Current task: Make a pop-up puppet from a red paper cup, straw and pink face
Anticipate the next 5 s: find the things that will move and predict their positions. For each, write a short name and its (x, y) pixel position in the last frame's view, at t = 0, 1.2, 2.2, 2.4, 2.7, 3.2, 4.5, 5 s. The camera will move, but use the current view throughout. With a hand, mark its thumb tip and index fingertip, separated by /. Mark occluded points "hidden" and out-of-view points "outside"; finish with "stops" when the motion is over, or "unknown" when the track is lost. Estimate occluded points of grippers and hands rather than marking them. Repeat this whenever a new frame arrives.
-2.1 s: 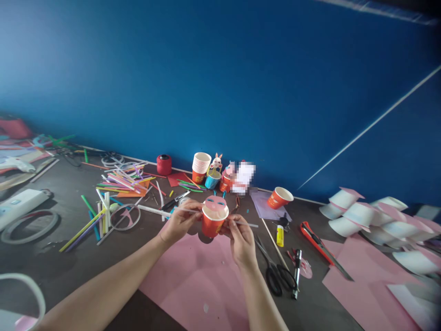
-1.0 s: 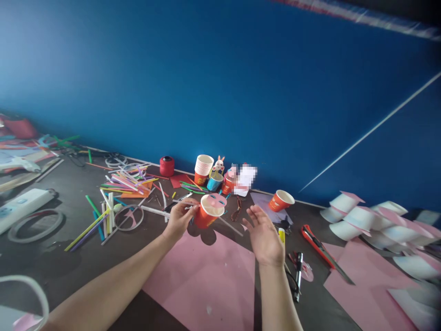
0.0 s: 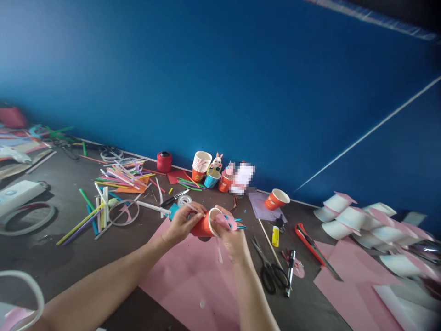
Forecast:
red paper cup puppet with pink face and straws: (209, 223) (206, 228) (208, 226) (209, 226) (209, 223) (204, 219) (203, 219) (198, 212)
left hand: (201, 214)/(203, 214) (209, 246)/(214, 215) (212, 246)/(213, 214) (213, 244)/(213, 214) (212, 236)/(211, 211) (205, 220)/(206, 211) (205, 220)/(204, 211) (198, 209)/(198, 202)
right hand: (212, 221)/(216, 207) (212, 225)/(214, 210) (215, 222)/(214, 214) (216, 221)/(216, 214) (224, 216)/(222, 210) (217, 224)/(213, 216) (217, 222)/(214, 228) (225, 215)/(222, 215)

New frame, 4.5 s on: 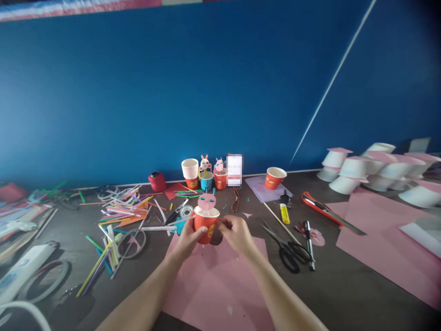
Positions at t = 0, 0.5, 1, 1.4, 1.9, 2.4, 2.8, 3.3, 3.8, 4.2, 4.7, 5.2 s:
red paper cup puppet with pink face and straws: (205, 224) (199, 219) (204, 221) (207, 226) (209, 227) (211, 225) (210, 223) (211, 225) (214, 225) (213, 225) (197, 210) (190, 213)
left hand: (206, 225)/(204, 216) (197, 217)/(197, 210) (198, 217)/(204, 211) (202, 225)/(207, 213) (205, 230)/(206, 209) (199, 218)/(200, 204) (199, 218)/(199, 208) (199, 216)/(200, 211) (201, 211)/(205, 206) (200, 215)/(206, 207) (195, 207)/(201, 205) (185, 208)/(195, 208)
right hand: (219, 223)/(218, 229) (223, 213)/(222, 214) (218, 220)/(216, 208) (222, 222)/(218, 210) (223, 222)/(220, 213) (225, 222)/(223, 208) (228, 219)/(225, 207) (230, 216)/(225, 206) (233, 215)/(227, 208) (234, 217)/(226, 208) (266, 199)/(261, 196) (289, 259)/(291, 255)

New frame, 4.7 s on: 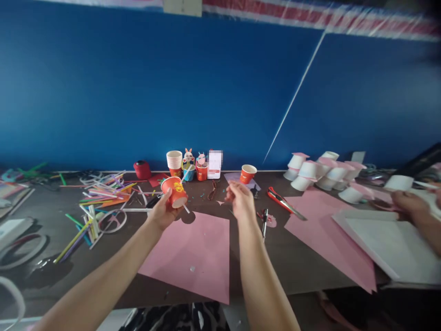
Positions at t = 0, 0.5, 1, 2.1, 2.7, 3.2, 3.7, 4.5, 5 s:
red paper cup puppet with pink face and straws: (175, 192) (169, 195) (164, 192) (177, 205) (182, 208) (188, 210) (187, 212) (190, 216) (197, 214)
black-handled scissors: (260, 222) (243, 230) (225, 230) (194, 240) (196, 239) (193, 243) (190, 242) (237, 242) (248, 240)
left hand: (173, 189)/(179, 189) (164, 189)/(173, 190) (152, 186)/(170, 190) (166, 198)/(179, 202) (167, 217)/(175, 224) (175, 227)/(176, 228) (176, 225)/(176, 230) (138, 217)/(142, 216) unknown
right hand: (230, 183)/(228, 182) (246, 234)/(249, 232) (224, 236)/(223, 234) (198, 244)/(200, 248) (195, 242)/(202, 245) (191, 245)/(198, 250) (190, 244)/(196, 250) (237, 248)/(241, 247) (252, 245)/(256, 244)

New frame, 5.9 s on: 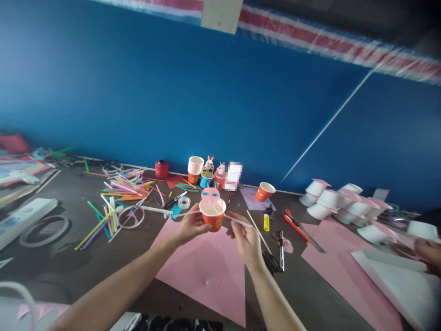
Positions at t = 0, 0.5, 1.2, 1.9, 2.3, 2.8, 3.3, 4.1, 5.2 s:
red paper cup puppet with pink face and straws: (212, 214) (200, 214) (203, 221) (202, 219) (202, 218) (202, 220) (205, 218) (205, 233) (206, 234)
left hand: (212, 225)/(211, 206) (198, 223)/(200, 205) (201, 231)/(206, 212) (201, 228)/(204, 209) (200, 227)/(204, 207) (203, 231)/(203, 209) (198, 221)/(201, 205) (197, 224)/(204, 215) (199, 222)/(200, 226)
right hand: (233, 222)/(228, 215) (217, 210)/(215, 200) (211, 202)/(208, 203) (207, 210)/(207, 210) (207, 213)/(203, 210) (205, 212)/(205, 210) (209, 209)/(206, 205) (207, 216)/(202, 215) (206, 219)/(200, 211)

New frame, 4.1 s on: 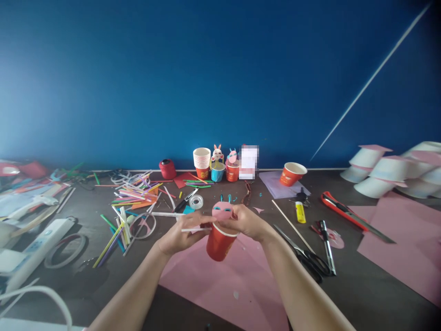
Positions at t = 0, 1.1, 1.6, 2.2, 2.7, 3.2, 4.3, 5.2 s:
red paper cup puppet with pink face and straws: (221, 240) (223, 244) (221, 240) (220, 239) (216, 237) (216, 232) (217, 231) (215, 228)
left hand: (209, 232)/(217, 220) (211, 231)/(213, 235) (205, 219)/(208, 223) (205, 224)/(206, 228) (203, 216)/(203, 215) (207, 221)/(207, 221) (207, 218)/(207, 222) (220, 246)/(212, 201)
right hand: (220, 221)/(214, 219) (219, 227)/(210, 216) (217, 223)/(209, 210) (214, 224)/(211, 217) (213, 223)/(208, 216) (213, 217)/(211, 215) (214, 215)/(214, 219) (216, 215)/(214, 211)

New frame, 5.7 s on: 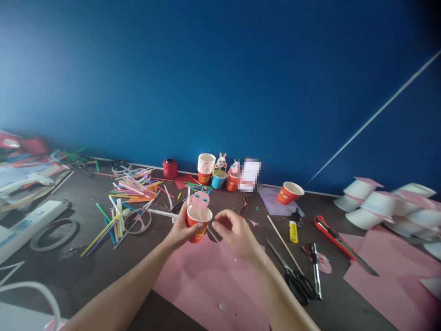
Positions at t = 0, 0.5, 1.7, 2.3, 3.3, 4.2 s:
left hand: (204, 223)/(194, 196) (205, 224)/(197, 200) (205, 228)/(202, 207) (205, 233)/(203, 210) (202, 225)/(201, 207) (208, 231)/(203, 207)
right hand: (215, 222)/(216, 220) (213, 233)/(211, 235) (213, 235)/(211, 234) (217, 233)/(220, 214) (212, 231)/(211, 232) (216, 228)/(216, 226)

